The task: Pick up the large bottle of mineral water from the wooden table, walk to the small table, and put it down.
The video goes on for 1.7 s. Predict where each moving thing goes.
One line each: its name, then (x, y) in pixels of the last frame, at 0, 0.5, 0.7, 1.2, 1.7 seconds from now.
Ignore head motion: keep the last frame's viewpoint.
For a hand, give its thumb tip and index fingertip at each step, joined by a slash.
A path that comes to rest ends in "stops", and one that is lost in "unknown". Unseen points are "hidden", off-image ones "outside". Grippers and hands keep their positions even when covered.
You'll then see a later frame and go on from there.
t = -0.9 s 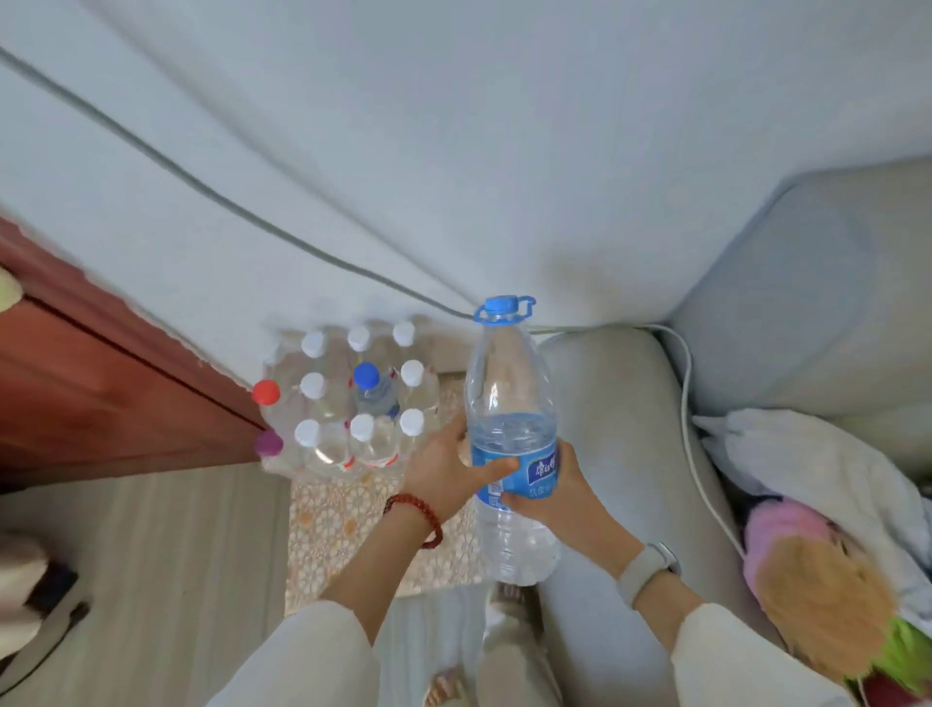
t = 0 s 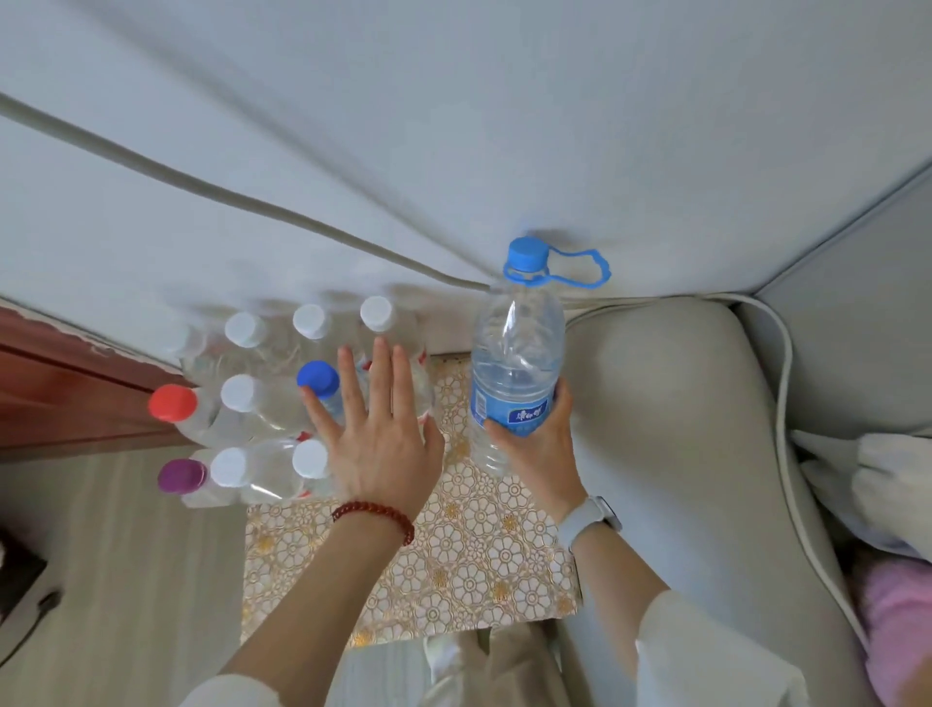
large clear water bottle with blue cap and handle: (515, 364) (468, 355) (472, 377) (481, 369) (489, 370)
right hand: (481, 423)/(535, 372) (449, 415)/(489, 363) (464, 427)/(501, 365) (470, 412)/(514, 358) (508, 411)/(532, 352)

